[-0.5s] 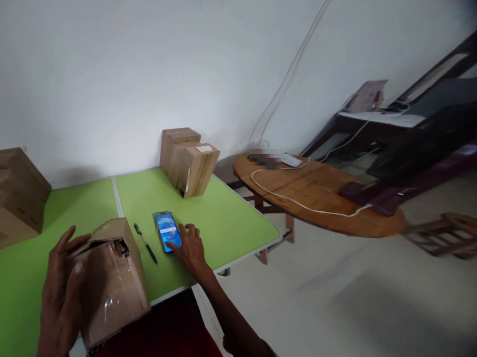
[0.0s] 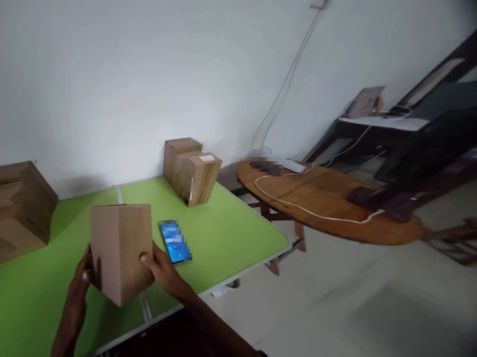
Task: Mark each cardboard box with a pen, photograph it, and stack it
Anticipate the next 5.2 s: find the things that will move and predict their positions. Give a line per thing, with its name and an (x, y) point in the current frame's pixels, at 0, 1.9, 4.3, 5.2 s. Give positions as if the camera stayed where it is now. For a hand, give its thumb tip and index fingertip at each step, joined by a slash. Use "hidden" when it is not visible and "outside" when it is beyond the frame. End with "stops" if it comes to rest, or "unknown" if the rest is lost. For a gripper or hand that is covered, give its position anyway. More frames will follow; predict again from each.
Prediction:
cardboard box with torn taped edge: (121, 251) (217, 198) stops
cardboard box with round hole: (20, 230) hidden (117, 300) (98, 297)
right hand: (138, 255)/(133, 239) (68, 251)/(74, 239) (126, 255)/(132, 242) (106, 268)/(129, 231)

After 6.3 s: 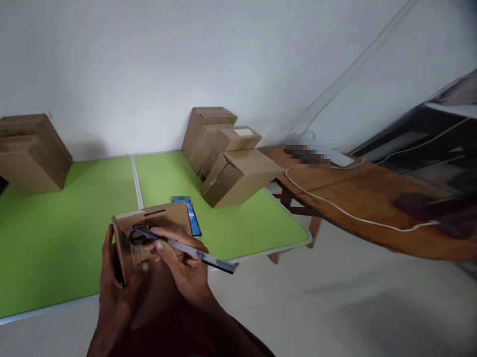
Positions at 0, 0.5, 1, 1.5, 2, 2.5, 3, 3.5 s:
cardboard box with round hole: (151, 258) (149, 259) (122, 256) (115, 244) (124, 243) (128, 250) (115, 256) (123, 248)
black and silver pen: (186, 249) (202, 239) (194, 191) (156, 219) stops
smartphone: (189, 215) (189, 215) (189, 215) (189, 215) (190, 222) (192, 240) (159, 241) (183, 212)
left hand: (145, 253)/(111, 226) (141, 251)/(107, 225) (115, 248)/(79, 232) (114, 241)/(77, 229) (121, 241)/(89, 225) (130, 239)/(97, 223) (121, 243)/(90, 229) (115, 244)/(85, 231)
right hand: (154, 240)/(147, 232) (168, 233)/(164, 238) (170, 200)/(167, 207) (158, 224)/(162, 221) unknown

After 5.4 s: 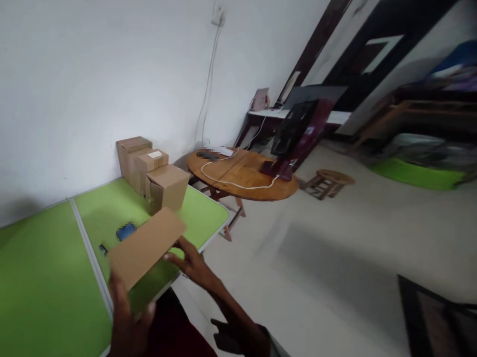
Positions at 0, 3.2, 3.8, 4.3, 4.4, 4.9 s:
cardboard box with round hole: (146, 253) (177, 213) stops
cardboard box with punctured corner: hidden (47, 352) outside outside outside outside
black and silver pen: (104, 249) (104, 249) (104, 249) (104, 249) (104, 249) (110, 268)
right hand: (161, 255)/(158, 236) (67, 340)/(81, 261) (67, 311)/(81, 263) unknown

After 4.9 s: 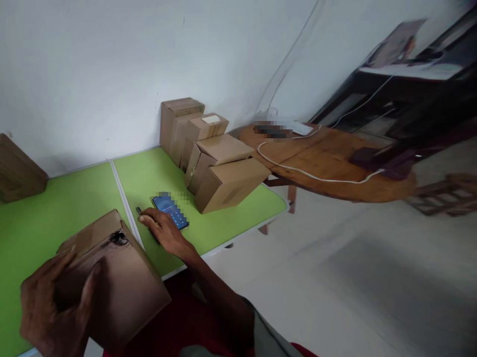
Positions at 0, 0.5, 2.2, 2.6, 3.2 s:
cardboard box with punctured corner: (112, 283) (119, 278) (116, 277) (109, 284) (94, 299)
black and silver pen: (148, 224) (172, 203) (148, 235) stops
smartphone: (171, 211) (171, 211) (167, 210) (173, 221) (129, 273)
left hand: (96, 262)/(71, 251) (100, 259)/(79, 246) (96, 256)/(72, 243) unknown
right hand: (134, 222)/(135, 221) (150, 206)/(150, 214) (166, 227)/(176, 212) (165, 228)/(172, 227) (130, 325)/(121, 278)

